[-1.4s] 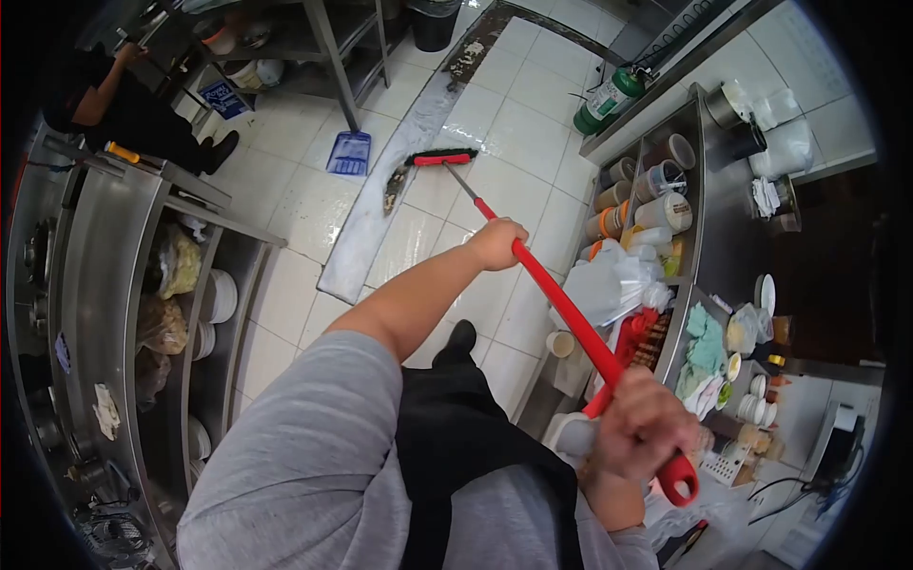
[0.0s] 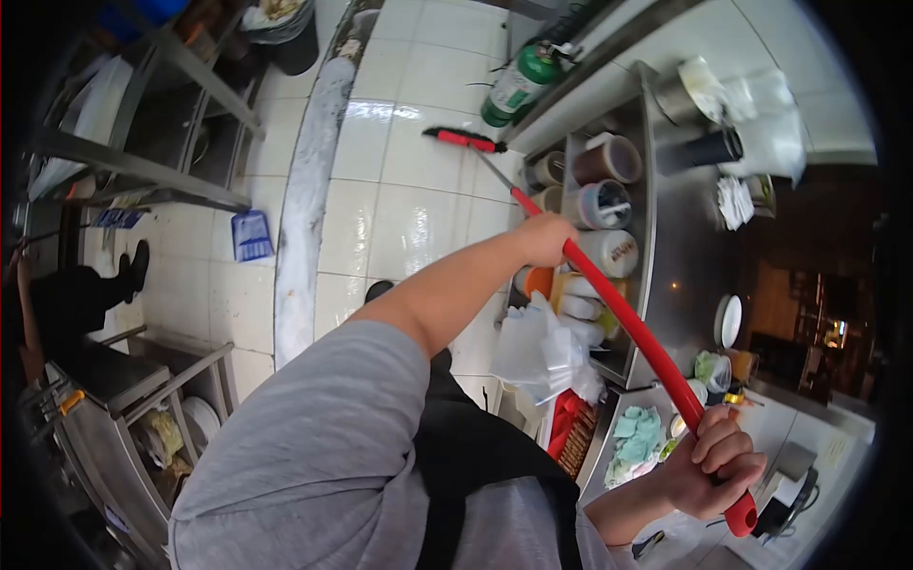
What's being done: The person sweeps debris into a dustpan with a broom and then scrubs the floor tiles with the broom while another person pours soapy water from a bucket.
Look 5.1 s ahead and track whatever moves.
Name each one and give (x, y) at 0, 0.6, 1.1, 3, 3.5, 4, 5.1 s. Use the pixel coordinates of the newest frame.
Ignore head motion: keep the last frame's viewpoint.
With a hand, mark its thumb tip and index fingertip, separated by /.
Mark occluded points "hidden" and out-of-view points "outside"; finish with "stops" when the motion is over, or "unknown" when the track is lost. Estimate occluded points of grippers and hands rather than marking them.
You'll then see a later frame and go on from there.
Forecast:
red-handled broom: (573, 252) (285, 145) hidden (155, 471) (256, 538) (235, 518) (174, 58)
left hand: (567, 265)/(565, 260) (404, 150)/(393, 149) unknown

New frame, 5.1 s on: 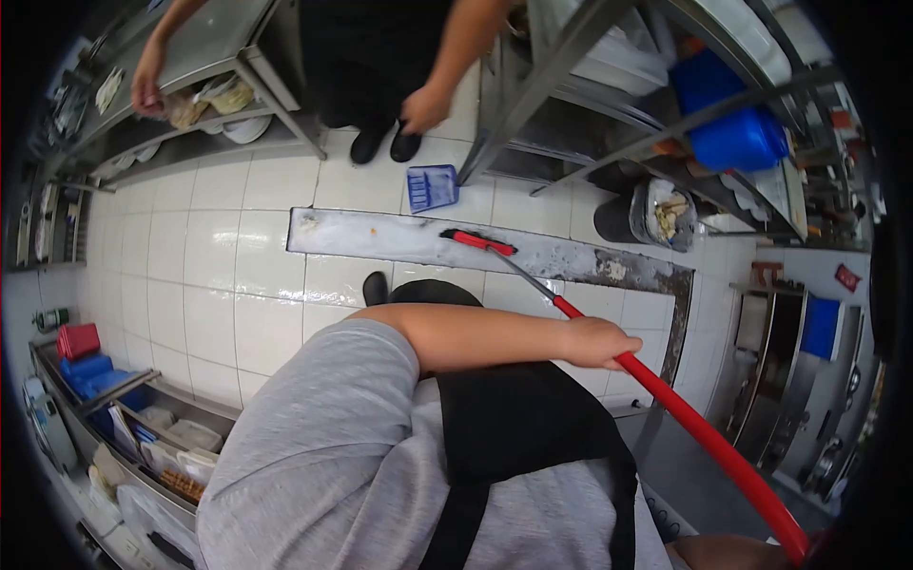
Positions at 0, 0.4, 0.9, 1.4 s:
red-handled broom: (625, 359) (637, 349) (566, 372) (569, 396)
left hand: (618, 372)/(620, 353) (619, 257)/(619, 252) unknown

